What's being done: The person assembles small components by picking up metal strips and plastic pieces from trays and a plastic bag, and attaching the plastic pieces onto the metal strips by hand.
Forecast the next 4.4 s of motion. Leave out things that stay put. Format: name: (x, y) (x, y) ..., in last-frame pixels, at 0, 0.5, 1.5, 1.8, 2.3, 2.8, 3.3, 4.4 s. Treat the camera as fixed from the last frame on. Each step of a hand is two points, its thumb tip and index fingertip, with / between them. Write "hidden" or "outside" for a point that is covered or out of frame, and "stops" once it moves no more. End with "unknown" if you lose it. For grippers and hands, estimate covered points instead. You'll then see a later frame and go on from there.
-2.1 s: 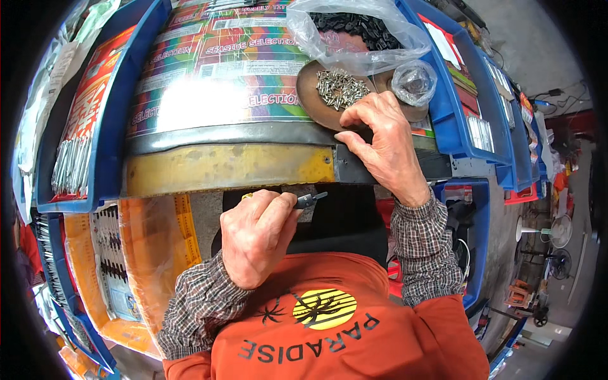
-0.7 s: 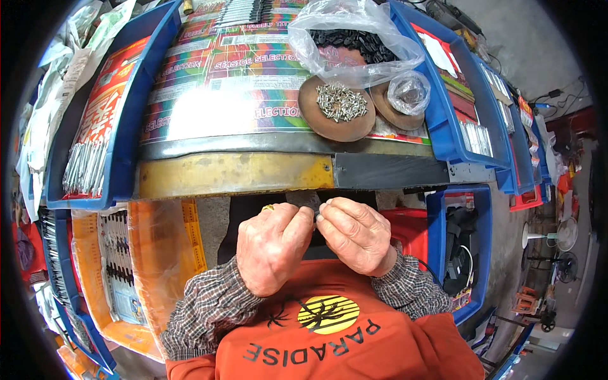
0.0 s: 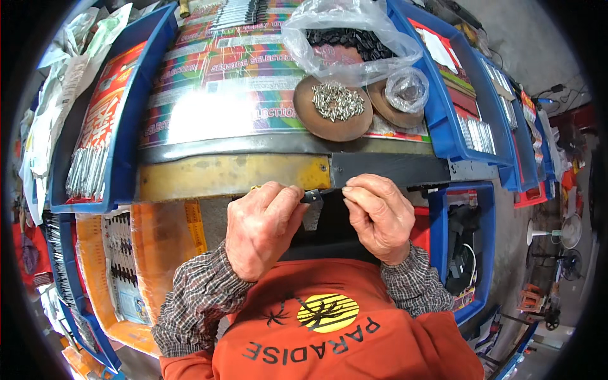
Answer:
metal strip assembly with black tip: (308, 197) (241, 64) (246, 29) (237, 29) stops
left hand: (297, 204)/(297, 195) (235, 72)/(231, 62) (237, 33)/(243, 26) (249, 50)/(254, 42) (126, 119)/(126, 118) (113, 158)/(109, 157) (102, 160)/(98, 157) (69, 147)/(71, 139)
right hand: (346, 198)/(349, 186) (356, 166)/(360, 157) (350, 178)/(351, 168) (350, 173)/(352, 164) (361, 164)/(360, 158) (363, 164)/(361, 159) (386, 163)/(389, 159) (457, 127)/(451, 113)

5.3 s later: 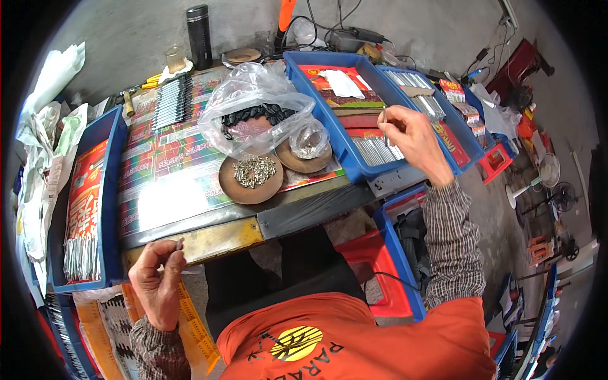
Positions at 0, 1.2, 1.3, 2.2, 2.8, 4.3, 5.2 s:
silver metal strip: (180, 242) (262, 269) (262, 269) (266, 267) (277, 278) (234, 245) (235, 243)
silver metal strip: (385, 122) (273, 271) (272, 271) (269, 269) (281, 279) (237, 246) (238, 245)
clear bag of black plastic pieces: (255, 112) (255, 112) (255, 112) (255, 112) (255, 112) (272, 112) (259, 103)
left hand: (178, 253)/(179, 249) (259, 266)/(263, 259) (261, 266)/(264, 259) (265, 262)/(268, 259) (276, 288)/(280, 284) (237, 249)/(233, 242) (237, 249)/(234, 242)
right hand: (383, 125)/(385, 127) (273, 271)/(255, 248) (272, 271)/(255, 247) (269, 270)/(252, 245) (279, 278)/(273, 274) (274, 90)/(295, 78) (267, 40)/(271, 44)

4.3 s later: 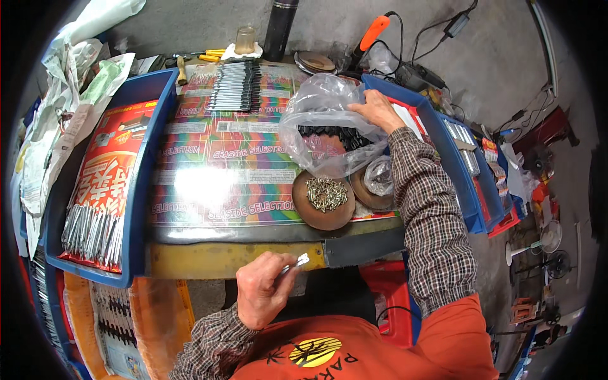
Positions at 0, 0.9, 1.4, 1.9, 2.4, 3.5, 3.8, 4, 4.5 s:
silver metal strip: (292, 264) (293, 262) (292, 262) (289, 262) (291, 263) (292, 264) (294, 266) (297, 273) (309, 286)
silver metal strip: (295, 266) (295, 265) (295, 264) (292, 265) (294, 265) (295, 266) (296, 268) (300, 275) (312, 288)
small black plastic piece: hidden hidden hidden hidden hidden hidden (353, 168) (348, 225) (343, 270)
left hand: (293, 268)/(293, 261) (293, 268)/(292, 261) (291, 268)/(290, 261) (288, 268)/(289, 261) (292, 268)/(291, 260) (292, 269)/(291, 262) (294, 272)/(293, 264) (297, 279)/(296, 272) (308, 291)/(311, 283)
right hand: (346, 108)/(365, 102) (370, 62)/(371, 68) (371, 72)/(373, 77) (358, 127)/(354, 117) (334, 151)/(330, 143) (335, 110)/(337, 110) (354, 173)/(350, 160) (348, 231)/(342, 217) (340, 277)/(333, 263)

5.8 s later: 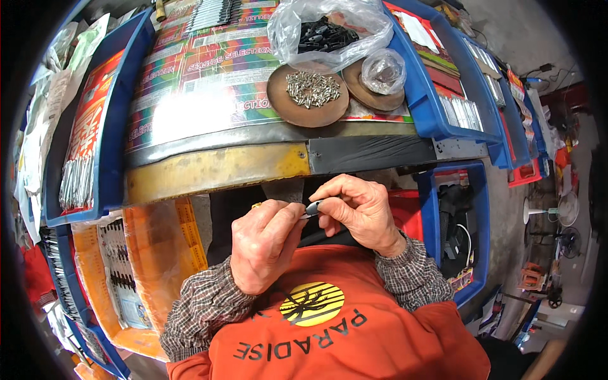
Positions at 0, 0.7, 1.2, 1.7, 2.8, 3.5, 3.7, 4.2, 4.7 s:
silver metal strip: (304, 214) (305, 231) (304, 241) (311, 250) (311, 249) (311, 245) (311, 240) (299, 211) (282, 198)
silver metal strip: (305, 217) (307, 233) (305, 242) (312, 251) (312, 250) (311, 246) (312, 241) (299, 213) (283, 200)
small black plastic piece: (314, 207) (316, 225) (315, 237) (322, 247) (321, 246) (320, 243) (321, 238) (311, 207) (294, 193)
left hand: (297, 219)/(300, 211) (296, 237)/(299, 227) (300, 246)/(301, 237) (307, 255)/(307, 247) (305, 255)/(304, 246) (305, 251)/(305, 240) (305, 247)/(306, 236) (291, 218)/(291, 209) (276, 205)/(275, 196)
right hand: (319, 204)/(314, 201) (316, 230)/(310, 219) (313, 244)/(309, 234) (319, 251)/(316, 242) (317, 253)/(315, 240) (317, 247)/(315, 235) (317, 244)/(317, 230) (354, 144)/(353, 130) (319, 140)/(324, 102)

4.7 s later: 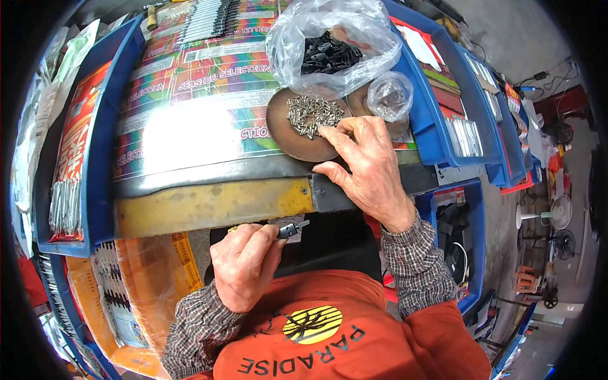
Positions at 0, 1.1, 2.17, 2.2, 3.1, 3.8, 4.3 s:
silver metal strip: (282, 233) (282, 240) (295, 257) (295, 258) hidden (276, 237) (278, 239)
silver metal strip: (283, 235) (283, 242) (296, 259) (296, 259) hidden (277, 238) (279, 241)
small black plastic piece: (295, 227) (293, 237) (296, 263) (296, 264) hidden (284, 235) (285, 239)
small metal rivet: hidden (322, 141) (306, 245) (306, 246) hidden hidden hidden
small metal rivet: hidden hidden hidden hidden hidden (316, 135) (315, 155)
left hand: (276, 238)/(276, 232) (277, 243)/(277, 237) (291, 257)/(290, 249) (290, 258)/(290, 250) (290, 256)/(293, 245) (271, 241)/(272, 233) (274, 242)/(273, 234)
right hand: (320, 170)/(326, 130) (332, 161)/(333, 143) (310, 245)/(314, 236) (311, 245)/(313, 237) (316, 258)/(310, 243) (313, 164)/(324, 134) (318, 160)/(324, 150)

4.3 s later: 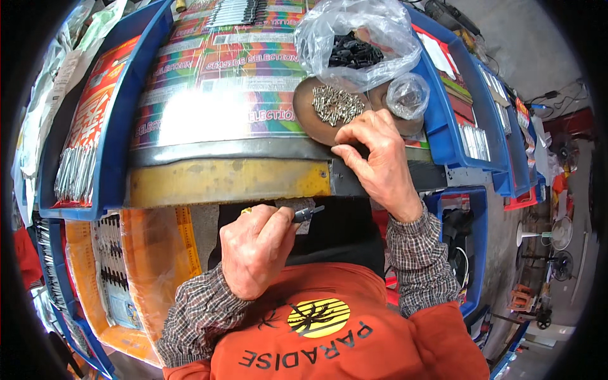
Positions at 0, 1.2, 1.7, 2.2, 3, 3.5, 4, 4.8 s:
silver metal strip: (296, 217) (306, 223) (271, 141) (233, 38) (240, 34) (235, 30) stops
silver metal strip: (297, 218) (307, 225) (272, 142) (234, 38) (240, 35) (234, 31) stops
small black plastic piece: (308, 213) (311, 223) (279, 140) (242, 34) (250, 33) (255, 27) stops
small metal rivet: (335, 143) (313, 218) hidden hidden hidden hidden hidden hidden
left hand: (286, 225)/(288, 216) (296, 234)/(299, 223) (262, 152)/(264, 140) (226, 42)/(228, 34) (232, 31)/(235, 28) (179, 117)/(183, 104) (96, 153)/(94, 152) (80, 151)/(77, 146)
right hand: (337, 149)/(344, 139) (321, 232)/(320, 222) (350, 182)/(356, 167) (348, 179)/(352, 170) (345, 181)/(347, 171) (355, 171)/(357, 164) (357, 167)/(357, 162) (469, 139)/(472, 136)

